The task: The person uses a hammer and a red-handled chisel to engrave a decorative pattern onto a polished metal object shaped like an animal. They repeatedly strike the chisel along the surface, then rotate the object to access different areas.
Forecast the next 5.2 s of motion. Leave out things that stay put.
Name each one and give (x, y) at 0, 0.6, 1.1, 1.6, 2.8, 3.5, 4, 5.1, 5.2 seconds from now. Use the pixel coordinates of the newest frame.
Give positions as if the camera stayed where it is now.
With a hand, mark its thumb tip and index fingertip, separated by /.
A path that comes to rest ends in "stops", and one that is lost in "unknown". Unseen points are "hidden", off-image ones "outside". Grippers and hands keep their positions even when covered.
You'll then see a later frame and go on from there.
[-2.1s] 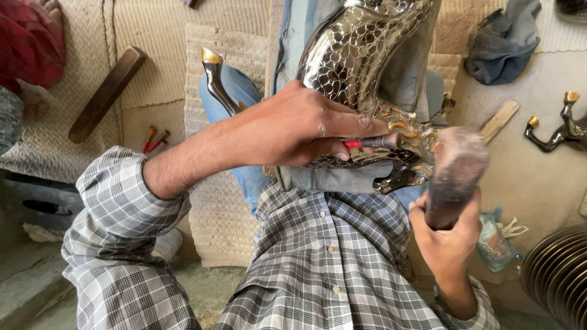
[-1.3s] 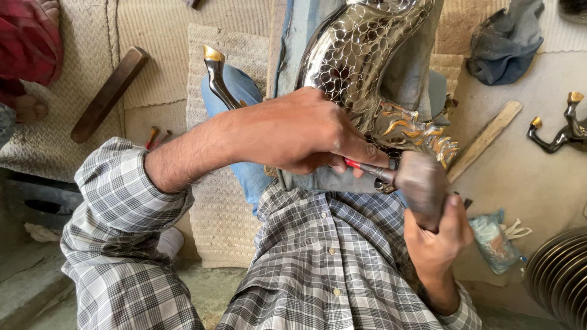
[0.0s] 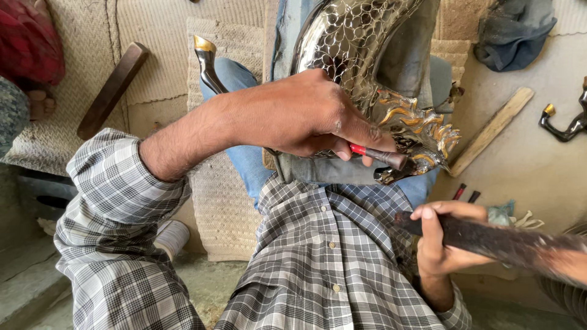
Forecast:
dark wooden mallet: (500, 243) (472, 160) (491, 134) (425, 105) (387, 157) (420, 136) (439, 124) (451, 156) (500, 154)
red-handled chisel: (371, 154) (366, 142) (349, 130) (278, 136) hidden hidden (343, 127) (364, 138) (367, 137)
left hand: (349, 162)/(398, 146) (316, 139)/(384, 120) (331, 137)/(354, 114) (298, 136)/(264, 124) (302, 161)/(281, 150) (316, 136)/(317, 122) (336, 132)/(358, 104) (347, 151)/(381, 120) (345, 151)/(383, 121)
right hand: (430, 210)/(506, 215) (435, 189)/(482, 167) (456, 174)/(521, 140) (459, 153)/(492, 101) (485, 172)/(426, 144) unknown

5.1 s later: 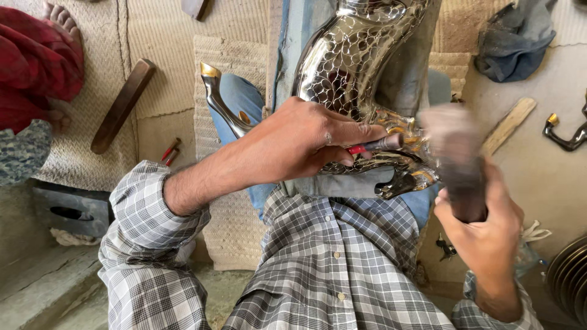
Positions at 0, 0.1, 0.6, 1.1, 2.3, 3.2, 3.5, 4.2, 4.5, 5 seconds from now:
dark wooden mallet: (458, 163) (506, 161) (476, 183) (439, 179) (440, 126) (385, 121) (423, 104) (449, 137) (460, 144) (468, 184)
red-handled chisel: (369, 147) (372, 146) (381, 157) (379, 152) (304, 134) (316, 142) (320, 145) (366, 135) (372, 145) (385, 152)
left hand: (352, 159)/(385, 129) (350, 159)/(387, 130) (358, 160)/(404, 145) (353, 160)/(401, 144) (321, 137)/(303, 122) (318, 151)/(306, 140) (325, 145)/(323, 130) (351, 157)/(375, 117) (352, 163)/(382, 135) (366, 167)/(412, 143)
right hand: (439, 197)/(476, 159) (440, 199)/(481, 164) (438, 209)/(492, 189) (434, 203)/(464, 192) (490, 164)/(499, 122) (503, 154)/(437, 115) (498, 154)/(470, 92) (463, 185)/(481, 124) (448, 193)/(484, 142) (444, 216)/(490, 184)

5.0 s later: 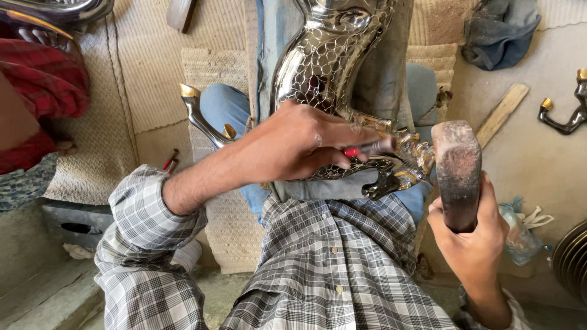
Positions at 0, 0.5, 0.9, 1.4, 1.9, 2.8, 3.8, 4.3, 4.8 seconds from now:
dark wooden mallet: (458, 174) (434, 187) (430, 165) (431, 105) (448, 102) (485, 148) (485, 187) (435, 182) (438, 161)
red-handled chisel: (363, 149) (365, 166) (356, 154) (307, 134) (324, 141) (371, 147) (376, 155) (381, 164) (366, 140)
left hand: (347, 165)/(388, 139) (346, 173)/(386, 156) (334, 152)/(367, 137) (317, 141)/(307, 125) (323, 147)/(321, 135) (355, 162)/(388, 135) (351, 163)/(406, 143) (349, 165)/(412, 152) (352, 144)/(379, 120)
right hand: (436, 207)/(478, 172) (430, 213)/(463, 192) (443, 198)/(470, 165) (473, 158)/(476, 109) (480, 151)/(489, 81) (439, 192)/(467, 160) (433, 206)/(481, 188) (437, 202)/(467, 185) (439, 197)/(475, 164)

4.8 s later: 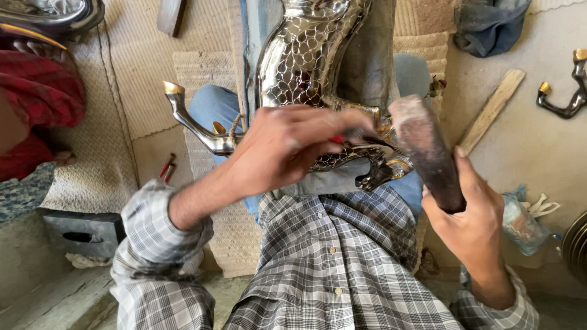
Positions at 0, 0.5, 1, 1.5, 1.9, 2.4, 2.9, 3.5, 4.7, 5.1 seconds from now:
dark wooden mallet: (428, 153) (436, 104) (428, 109) (458, 107) (495, 133) (517, 158) (438, 146) (412, 127) hidden hidden
red-handled chisel: (349, 137) (305, 126) (325, 131) (347, 122) (363, 137) (363, 139) (343, 127) (322, 133) hidden (236, 107)
thin brown rope: (233, 128) (233, 128) (233, 128) (233, 128) (233, 128) (233, 128) (233, 128) (233, 128) (276, 141) (321, 137)
left hand: (336, 141)/(359, 115) (318, 130)/(297, 109) (327, 136)/(317, 118) (337, 137)/(356, 103) (348, 150)/(378, 126) (344, 151)/(381, 124) (341, 139)/(355, 112) (327, 142)/(319, 120) (226, 105)/(227, 88) (255, 119)/(264, 107)
right hand: (432, 189)/(464, 154) (479, 142)/(503, 96) (474, 151)/(476, 99) (464, 165)/(481, 106) (438, 182)/(465, 142) (449, 185)/(514, 152) (447, 179)/(478, 141) (470, 163)/(481, 117) (430, 86)/(435, 74) (454, 23)/(459, 15)

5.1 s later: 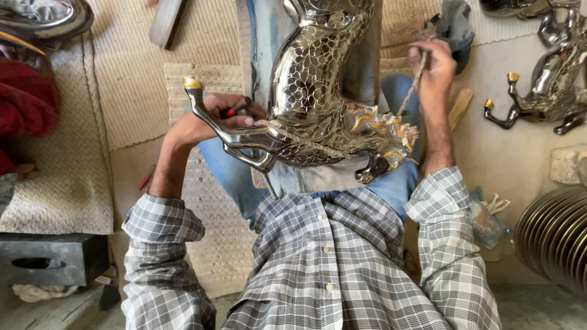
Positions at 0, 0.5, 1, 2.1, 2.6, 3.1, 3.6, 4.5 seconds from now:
red-handled chisel: (234, 110) (175, 96) (217, 112) (189, 89) (165, 136) (170, 119) (300, 188) (284, 176)
polished metal horse statue: (310, 82) (310, 82) (310, 82) (310, 82) (310, 82) (299, 86) (351, 83) (305, 75)
thin brown rope: (307, 143) (276, 141) (294, 143) (293, 143) (280, 185) (243, 185) stops
left hand: (252, 121)/(259, 113) (192, 91)/(198, 88) (230, 120)/(235, 125) (193, 75)/(202, 92) (178, 136)/(183, 138) (194, 101)/(200, 106) (323, 190)/(318, 182) (305, 176)/(303, 175)
right hand: (412, 55)/(415, 49) (408, 159)/(397, 149) (438, 145)/(432, 132) (353, 244)/(344, 243) (383, 200)/(381, 193) (382, 178)/(397, 155) (472, 38)/(482, 9) (414, 17)/outside

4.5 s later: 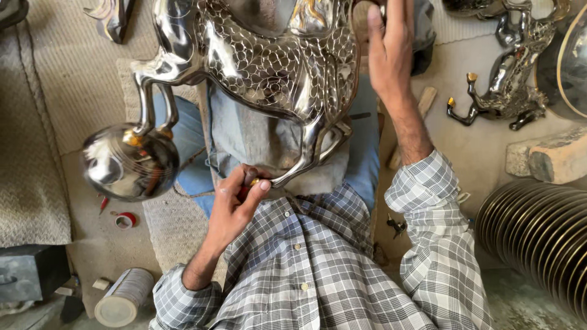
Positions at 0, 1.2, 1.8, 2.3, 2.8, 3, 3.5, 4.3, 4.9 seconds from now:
red-handled chisel: (247, 183) hidden (218, 110) (221, 146) (326, 161) (371, 168) (390, 155) (381, 141) (382, 142)
polished metal horse statue: (261, 73) (250, 71) (304, 67) (288, 69) (292, 59) stops
left hand: (269, 181)/(268, 180) (251, 117)/(213, 89) (239, 116)/(200, 77) (222, 153)/(213, 126) (324, 209)/(334, 192) (276, 186)/(277, 175) (95, 136)/(83, 96) (99, 124)/(89, 88) (96, 124)/(89, 88)
right hand: (376, 8)/outside (376, 23)/outside (399, 32)/(394, 7) (390, 33)/outside (340, 212)/(337, 177) (361, 170)/(393, 146) (373, 142)/(401, 143) (363, 134)/(374, 140) (359, 132)/(371, 139)

